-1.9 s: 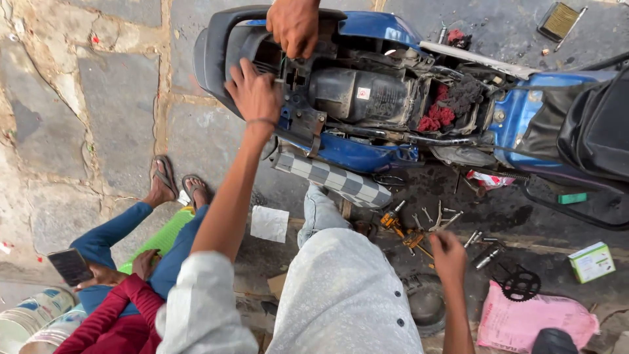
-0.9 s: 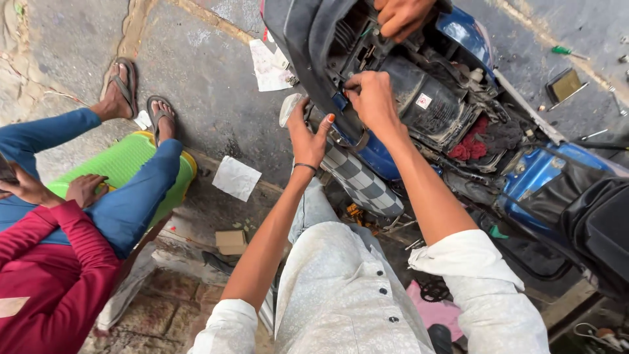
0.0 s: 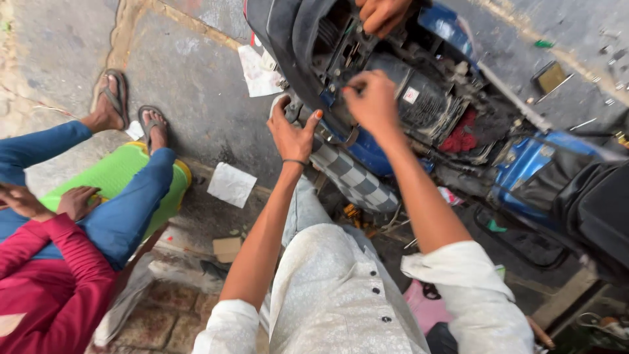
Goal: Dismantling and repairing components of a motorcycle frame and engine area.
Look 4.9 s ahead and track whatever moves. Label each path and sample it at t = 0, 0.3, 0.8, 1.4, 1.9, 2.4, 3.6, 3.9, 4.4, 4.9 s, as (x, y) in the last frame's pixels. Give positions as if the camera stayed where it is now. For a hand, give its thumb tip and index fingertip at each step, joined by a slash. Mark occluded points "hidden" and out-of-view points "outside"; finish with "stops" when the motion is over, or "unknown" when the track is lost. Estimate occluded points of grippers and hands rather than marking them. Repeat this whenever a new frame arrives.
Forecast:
left hand: (322, 112)/(287, 98) (324, 113)/(287, 97) (304, 157)/(282, 155) (441, 290)/(434, 276) (504, 277)/(501, 270) (589, 280)/(583, 272) outside outside outside outside
right hand: (347, 91)/(354, 87) (434, 179)/(438, 178) (354, 328)/(354, 324) (318, 342)/(314, 339) (420, 338)/(415, 334) (513, 340)/(506, 338) outside outside outside outside

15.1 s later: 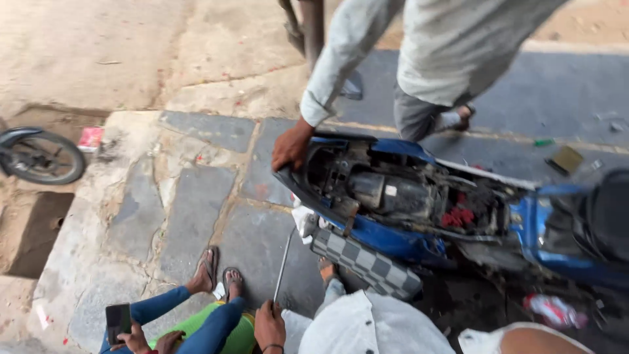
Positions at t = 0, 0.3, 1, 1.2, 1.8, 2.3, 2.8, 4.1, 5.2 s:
T-handle socket wrench: (282, 267) (282, 271) (374, 222) (366, 185) (332, 187) (322, 183) (330, 184) (449, 308) (434, 293)
left hand: (276, 303)/(273, 303) (280, 308)/(278, 309) (340, 246)/(327, 223) (315, 239)/(300, 228) (291, 265)/(282, 253) (318, 214)/(305, 194) (343, 184)/(346, 180) (451, 287)/(450, 285) (446, 267)/(436, 267)

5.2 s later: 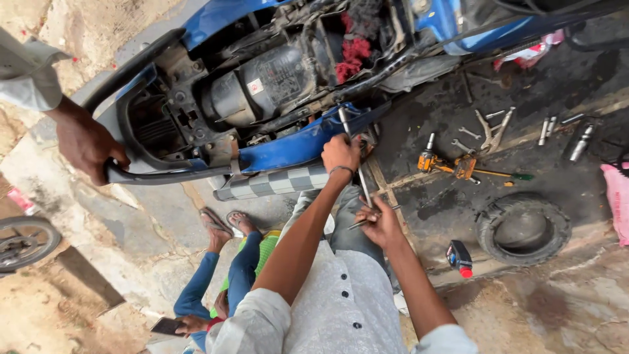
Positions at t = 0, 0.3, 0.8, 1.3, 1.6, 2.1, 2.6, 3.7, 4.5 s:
left hand: (357, 137)/(349, 141) (361, 131)/(354, 144) (354, 121)/(351, 135) (355, 118)/(351, 136) stops
right hand: (384, 196)/(373, 201) (381, 202)/(383, 199) (390, 206)/(374, 211) (389, 213)/(374, 221) (387, 204)/(369, 212) (386, 205)/(371, 216) (388, 214)/(403, 205) (389, 213)/(388, 218) (392, 209)/(378, 213)

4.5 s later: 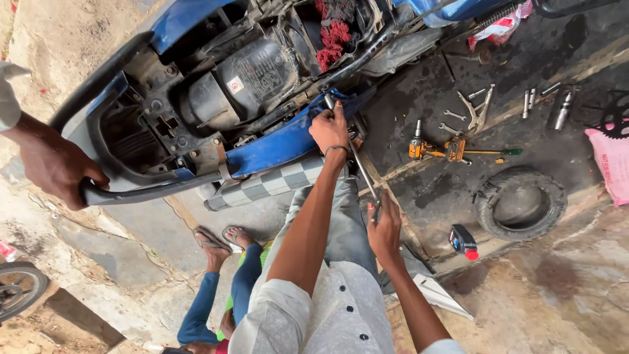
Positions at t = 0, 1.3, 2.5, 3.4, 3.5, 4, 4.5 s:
right hand: (389, 195)/(375, 201) (372, 201)/(372, 205) (383, 199)/(370, 216) (390, 181)/(373, 190) (388, 182)/(372, 193) (375, 192)/(379, 182) (361, 196)/(372, 184)

